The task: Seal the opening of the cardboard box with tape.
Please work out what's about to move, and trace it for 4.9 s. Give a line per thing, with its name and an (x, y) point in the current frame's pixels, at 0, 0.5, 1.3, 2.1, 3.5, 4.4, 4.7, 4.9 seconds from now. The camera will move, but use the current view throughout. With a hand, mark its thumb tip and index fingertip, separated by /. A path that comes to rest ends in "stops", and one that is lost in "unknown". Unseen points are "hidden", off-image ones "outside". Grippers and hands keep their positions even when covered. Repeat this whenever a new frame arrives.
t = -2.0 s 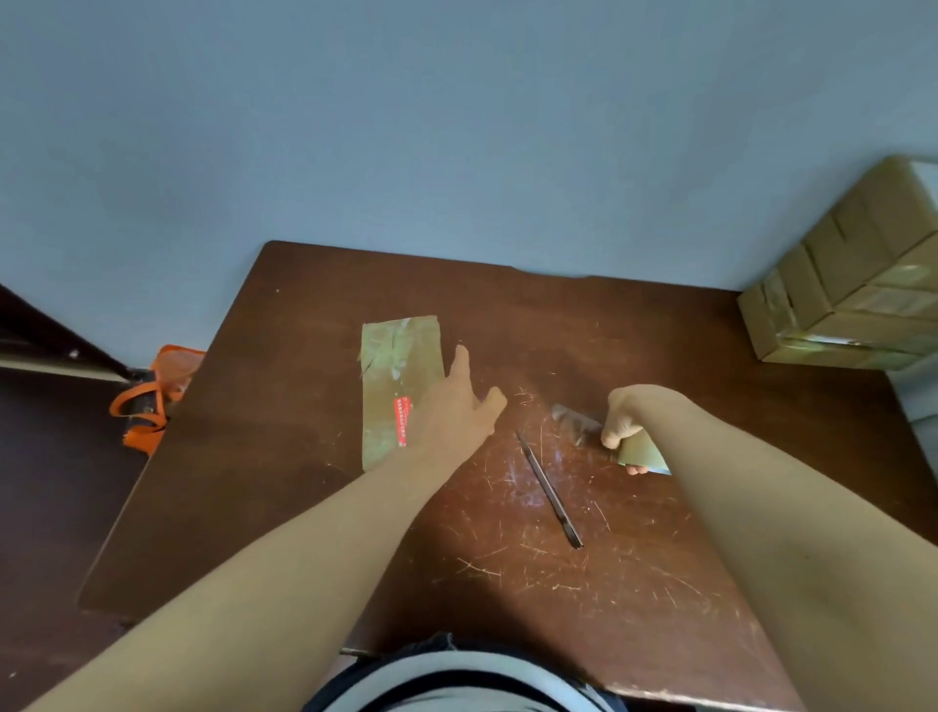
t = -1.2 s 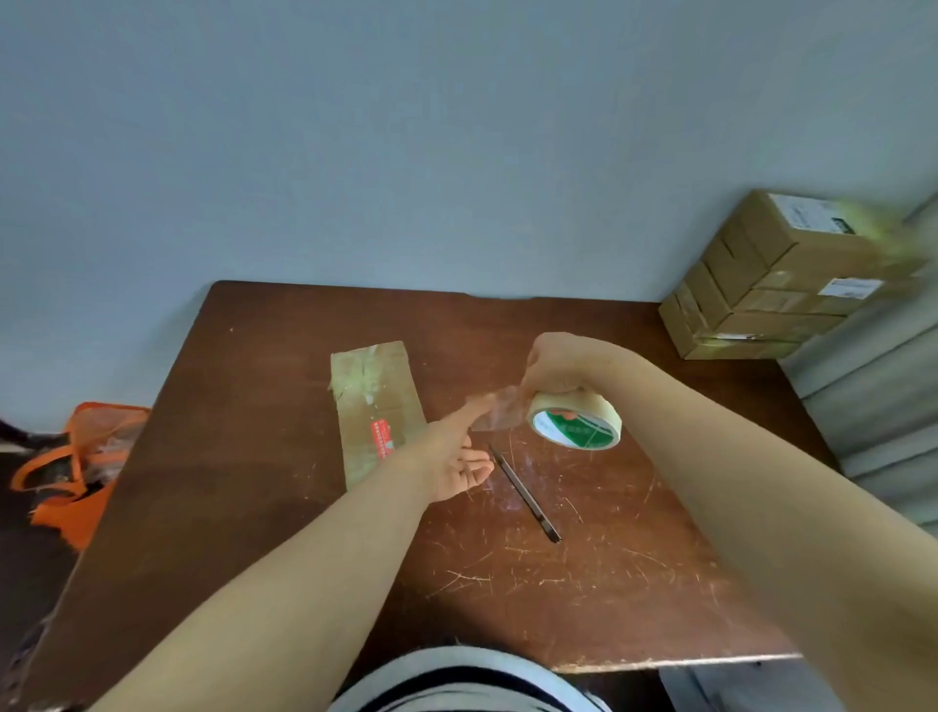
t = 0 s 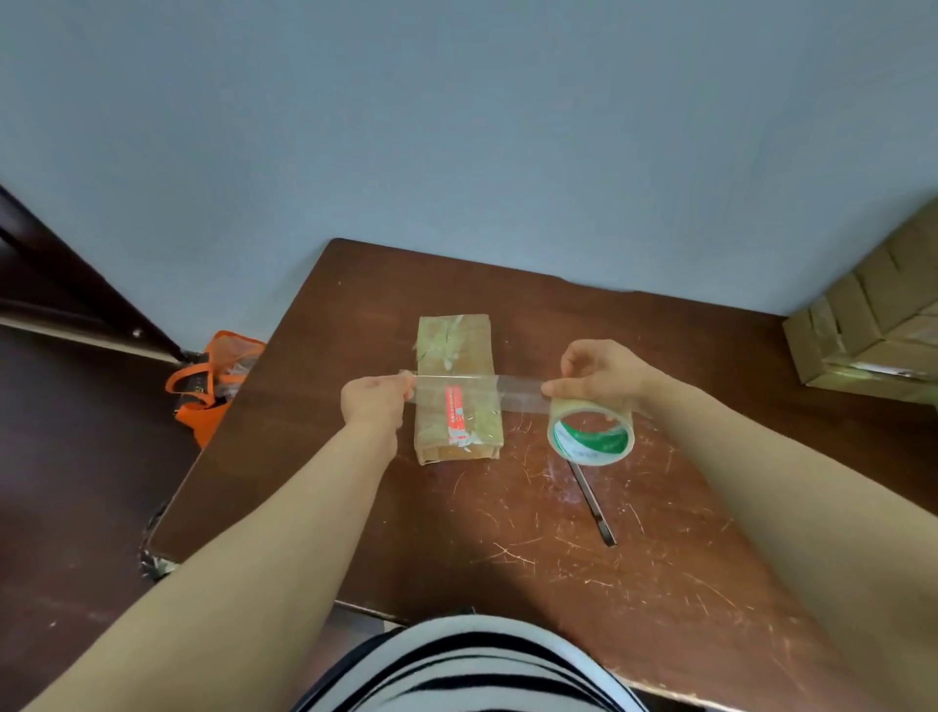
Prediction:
small cardboard box with red sticker: (457, 388) (457, 388) (457, 388) (439, 371) (399, 325) (387, 316) (390, 319) (390, 331)
roll of clear packing tape: (591, 429) (571, 436) (544, 450) (517, 457) (382, 360) (416, 417) (414, 411) (413, 395)
left hand: (410, 380)/(413, 387) (395, 403)/(399, 408) (407, 418)/(383, 411) (480, 438)/(462, 377) (398, 399)/(325, 338) (382, 341)/(356, 297) (388, 359)/(374, 320) (366, 346)/(359, 319)
right hand: (539, 390)/(563, 383) (520, 400)/(542, 390) (507, 406)/(525, 405) (487, 407)/(502, 409) (348, 295)/(362, 322) (391, 376)/(378, 379) (391, 378)/(380, 380) (405, 376)/(385, 339)

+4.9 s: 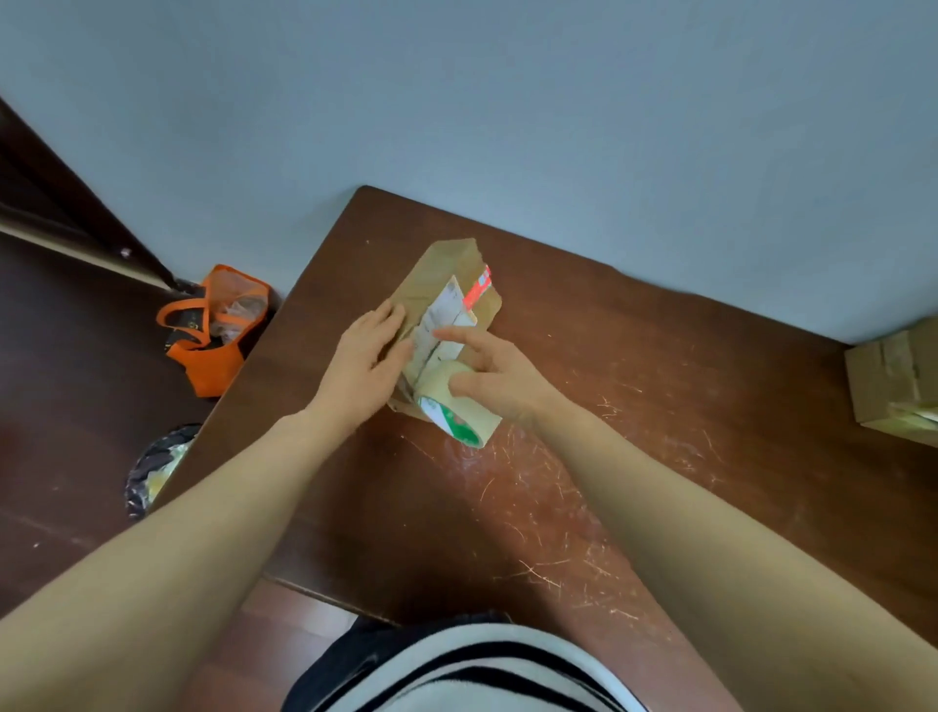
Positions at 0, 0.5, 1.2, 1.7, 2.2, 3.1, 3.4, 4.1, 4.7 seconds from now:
small cardboard box with red sticker: (437, 323) (445, 339) (442, 339) (442, 332) (448, 334) (440, 305) (440, 311) (447, 336) (463, 358)
roll of clear packing tape: (459, 404) (412, 379) (512, 471) (485, 449) (489, 452) (418, 361) (463, 409) (407, 363) (394, 357)
left hand: (406, 336)/(399, 300) (437, 442)/(351, 352) (441, 421)/(351, 335) (442, 383)/(419, 333) (441, 398)/(395, 328) (425, 381)/(363, 300) (431, 370)/(365, 298) (385, 379)/(387, 356) (453, 430)/(362, 343)
right hand: (453, 381)/(432, 333) (370, 327)/(385, 316) (478, 430)/(465, 431) (449, 407)/(441, 419) (450, 406)/(446, 425) (368, 304)/(381, 296) (426, 363)/(442, 330) (395, 367)/(381, 297) (369, 339)/(377, 287)

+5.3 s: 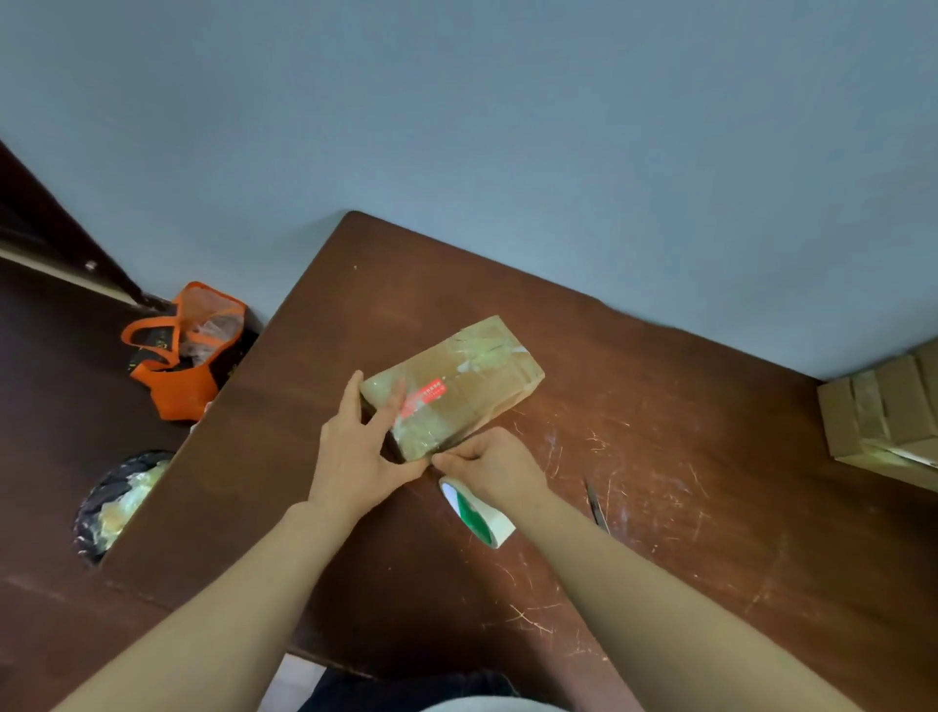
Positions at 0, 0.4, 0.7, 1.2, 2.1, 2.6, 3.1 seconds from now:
small cardboard box with red sticker: (453, 385) (451, 365) (451, 359) (465, 362) (509, 384) (500, 384) (500, 392)
roll of clear packing tape: (478, 511) (456, 486) (450, 467) (448, 462) (459, 471) (451, 490) (455, 484)
slim metal utility knife: (596, 508) (596, 508) (596, 508) (598, 501) (481, 360) (473, 355) (483, 408)
left hand: (434, 461)/(405, 381) (396, 423)/(411, 395) (403, 427)/(417, 359) (408, 378)/(385, 337) (456, 434)/(460, 437) (448, 447)/(447, 455) (434, 442)/(446, 449)
right hand: (432, 456)/(434, 467) (425, 443)/(416, 435) (443, 438)/(448, 407) (584, 498)/(629, 480) (473, 375)/(475, 390) (473, 361)/(465, 377) (505, 394)/(503, 409)

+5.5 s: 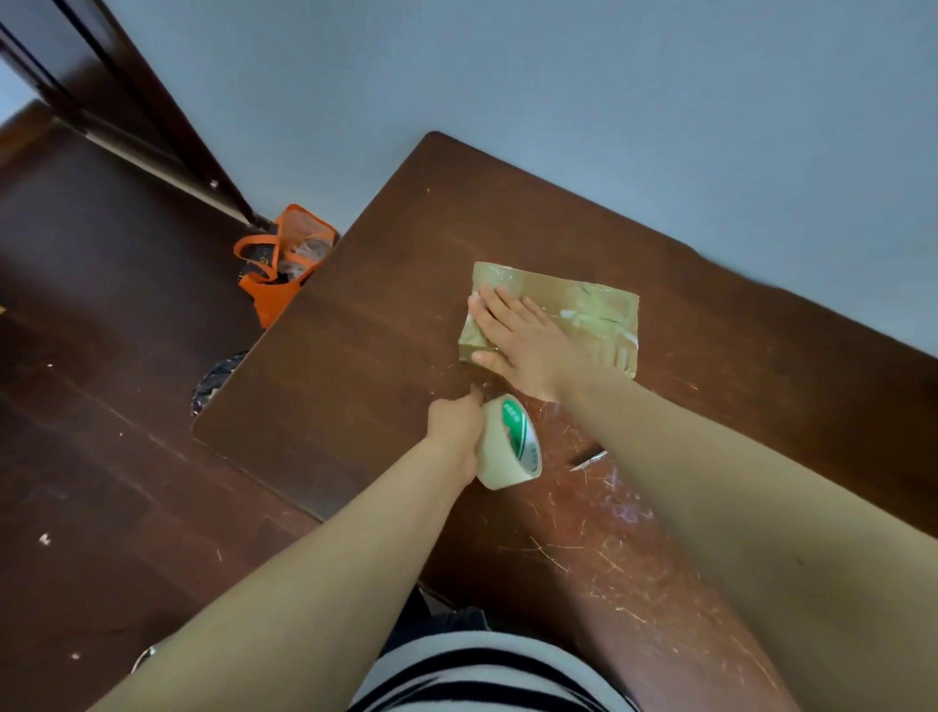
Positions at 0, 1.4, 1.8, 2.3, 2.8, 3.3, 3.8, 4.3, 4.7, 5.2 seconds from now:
roll of clear packing tape: (507, 442) (593, 396) (619, 387) (619, 398) (624, 394) (633, 393) (616, 394) (538, 424) (489, 440) (489, 454)
left hand: (488, 390)/(487, 401) (636, 380)/(629, 354) (675, 335)/(670, 346) (651, 334)/(657, 355) (665, 341)/(676, 364) (659, 370)/(642, 316) (620, 341)/(628, 351) (465, 316)/(483, 318) (432, 332)/(437, 314) (491, 303)/(462, 270)
right hand: (478, 346)/(474, 293) (648, 352)/(633, 355) (679, 337)/(670, 317) (682, 359)/(778, 291) (680, 348)/(677, 331) (688, 348)/(674, 354) (715, 343)/(707, 326) (521, 444)/(542, 391) (458, 460)/(480, 442) (608, 339)/(650, 319)

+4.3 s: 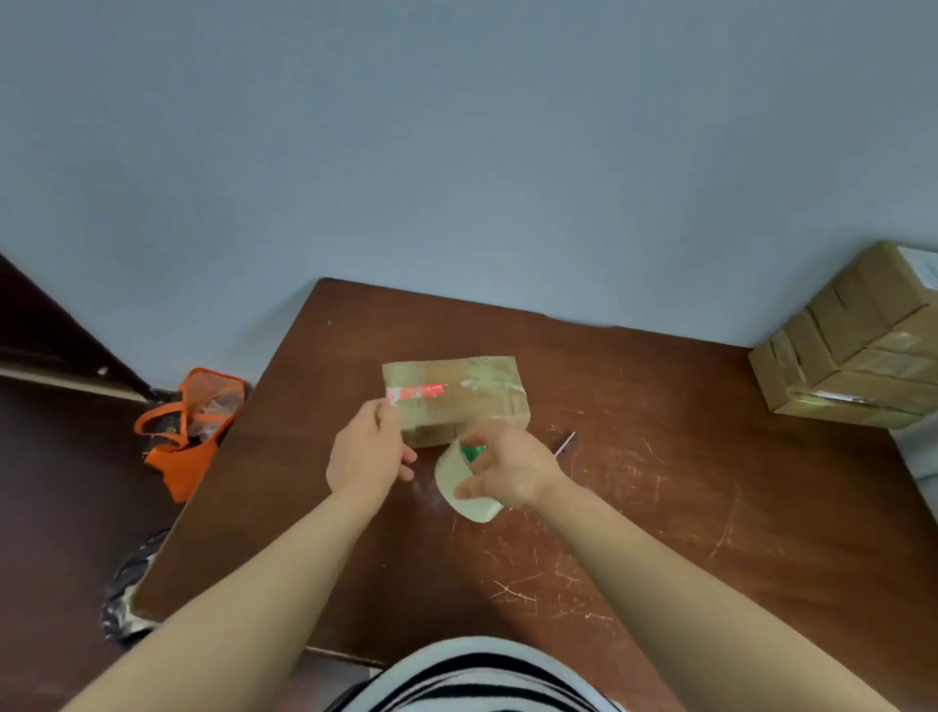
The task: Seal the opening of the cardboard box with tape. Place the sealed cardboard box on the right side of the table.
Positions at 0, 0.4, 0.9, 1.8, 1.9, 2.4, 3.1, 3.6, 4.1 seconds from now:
small cardboard box with red sticker: (456, 399) (456, 399) (446, 393) (573, 369) (614, 367) (832, 373) outside outside outside
roll of clear packing tape: (469, 479) (434, 511) (437, 523) (437, 523) (437, 523) hidden hidden hidden hidden
left hand: (382, 404)/(397, 403) (359, 428)/(360, 414) (402, 392)/(372, 374) (493, 333)/(459, 325) (533, 325)/(509, 319) (733, 319)/(707, 317) outside outside outside
right hand: (454, 490)/(460, 445) (409, 527)/(424, 508) (499, 393)/(524, 370) (634, 353)/(626, 342) (683, 357)/(680, 348) outside outside outside outside

